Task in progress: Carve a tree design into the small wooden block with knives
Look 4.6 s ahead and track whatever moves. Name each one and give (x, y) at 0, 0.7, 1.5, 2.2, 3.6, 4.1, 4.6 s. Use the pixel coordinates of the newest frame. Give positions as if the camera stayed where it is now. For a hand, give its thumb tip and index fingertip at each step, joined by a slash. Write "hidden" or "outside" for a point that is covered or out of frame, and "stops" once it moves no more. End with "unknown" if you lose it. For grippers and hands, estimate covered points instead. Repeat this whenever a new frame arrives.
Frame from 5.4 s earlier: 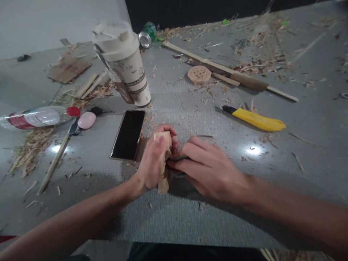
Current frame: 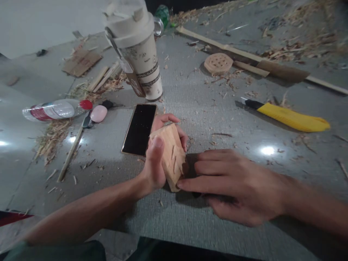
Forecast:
small carved wooden block: (172, 156) (168, 145) (185, 141) (185, 148) stops
dark folded sandpaper: (200, 194) (210, 185) (208, 150) (217, 138) (208, 149) (208, 146) (211, 140)
left hand: (157, 129)/(176, 125) (143, 130)/(160, 117) (193, 165)/(189, 131) (189, 164)/(199, 142) (188, 166)/(199, 143) (187, 164)/(198, 142) (186, 164)/(197, 142)
right hand: (204, 191)/(177, 187) (203, 182)/(195, 187) (204, 150)/(201, 151) (215, 144)/(202, 141) (209, 149)/(200, 153) (209, 149)/(199, 152) (208, 147)/(199, 151)

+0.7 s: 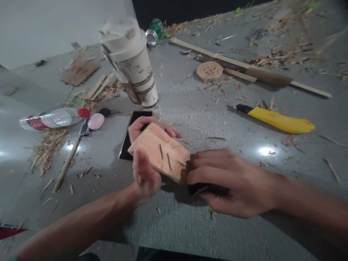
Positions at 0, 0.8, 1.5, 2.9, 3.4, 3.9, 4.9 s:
small carved wooden block: (162, 152) (179, 148) (179, 154) (178, 156) stops
dark folded sandpaper: (204, 190) (202, 154) (209, 143) (202, 154) (201, 151) (204, 145) (207, 140)
left hand: (136, 139)/(154, 126) (187, 171)/(181, 138) (184, 170)/(192, 148) (183, 172)/(192, 149) (182, 170)/(190, 148) (181, 169)/(190, 148) (183, 172)/(192, 149)
right hand: (198, 186)/(190, 192) (199, 155)/(196, 155) (208, 149)/(196, 146) (202, 154)/(195, 158) (201, 154)/(194, 157) (200, 152)/(194, 156) (201, 149)/(193, 151)

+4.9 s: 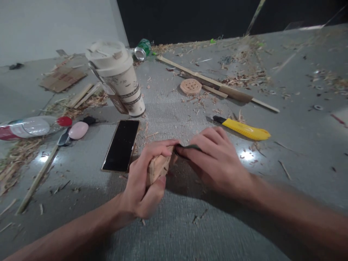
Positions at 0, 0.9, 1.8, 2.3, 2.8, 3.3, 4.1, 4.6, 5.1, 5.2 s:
dark folded sandpaper: (188, 148) (183, 159) (182, 162) (182, 163) (182, 162) (182, 160) (183, 151) (182, 158) (183, 160) (193, 137)
right hand: (182, 156)/(176, 158) (182, 163)/(176, 163) (182, 162)/(178, 164) (180, 161)/(178, 166) (179, 161)/(177, 167) (180, 160)/(178, 165) (180, 158)/(176, 162) (180, 160)/(176, 161) (179, 158)/(179, 165) (186, 145)/(182, 147)

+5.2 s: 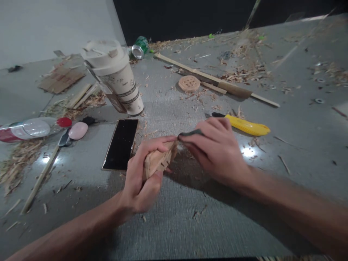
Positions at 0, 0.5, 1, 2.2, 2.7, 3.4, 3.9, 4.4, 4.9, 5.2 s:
dark folded sandpaper: (191, 134) (200, 132) (199, 134) (182, 157) (182, 156) (183, 154) (178, 163) (177, 167) (179, 164) (181, 154)
left hand: (163, 170)/(168, 153) (152, 163)/(154, 144) (159, 165)/(157, 145) (162, 174)/(169, 146) (163, 175)/(170, 145) (164, 175)/(170, 145) (164, 176)/(170, 145) stops
right hand: (184, 143)/(180, 144) (192, 133)/(191, 139) (191, 137)/(188, 142) (178, 158)/(175, 164) (178, 161)/(175, 165) (178, 159)/(175, 164) (176, 163)/(173, 169) (176, 164)/(173, 171) (178, 161)/(174, 168) (176, 161)/(174, 168)

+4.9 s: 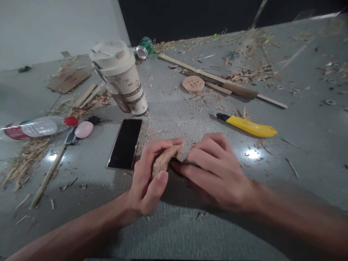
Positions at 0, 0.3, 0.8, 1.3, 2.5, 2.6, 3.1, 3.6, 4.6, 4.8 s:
dark folded sandpaper: (183, 163) (185, 153) (184, 153) (188, 149) (184, 161) (180, 168) (184, 160) (183, 162) (195, 136) (198, 131)
left hand: (166, 175)/(173, 144) (166, 175)/(172, 144) (166, 175)/(172, 144) (165, 174)/(172, 144) (166, 175)/(172, 145) (166, 176)/(172, 145) (167, 177)/(174, 145) (166, 175)/(173, 145) (164, 173)/(173, 146) (160, 171)/(169, 145)
right hand: (182, 160)/(177, 167) (180, 161)/(177, 168) (181, 160)/(178, 168) (182, 156)/(180, 160) (180, 164)/(179, 170) (180, 165)/(179, 174) (180, 163)/(179, 170) (180, 163)/(177, 170) (188, 144)/(184, 149) (193, 134)/(194, 143)

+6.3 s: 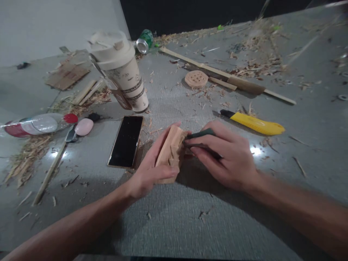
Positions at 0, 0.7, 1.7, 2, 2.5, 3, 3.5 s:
dark folded sandpaper: (201, 136) (200, 134) (189, 155) (191, 153) (190, 153) (192, 152) (192, 148)
left hand: (178, 173)/(178, 124) (177, 168)/(178, 125) (179, 174)/(183, 132) stops
right hand: (193, 147)/(186, 148) (193, 144)/(186, 146) (191, 156)/(186, 161) stops

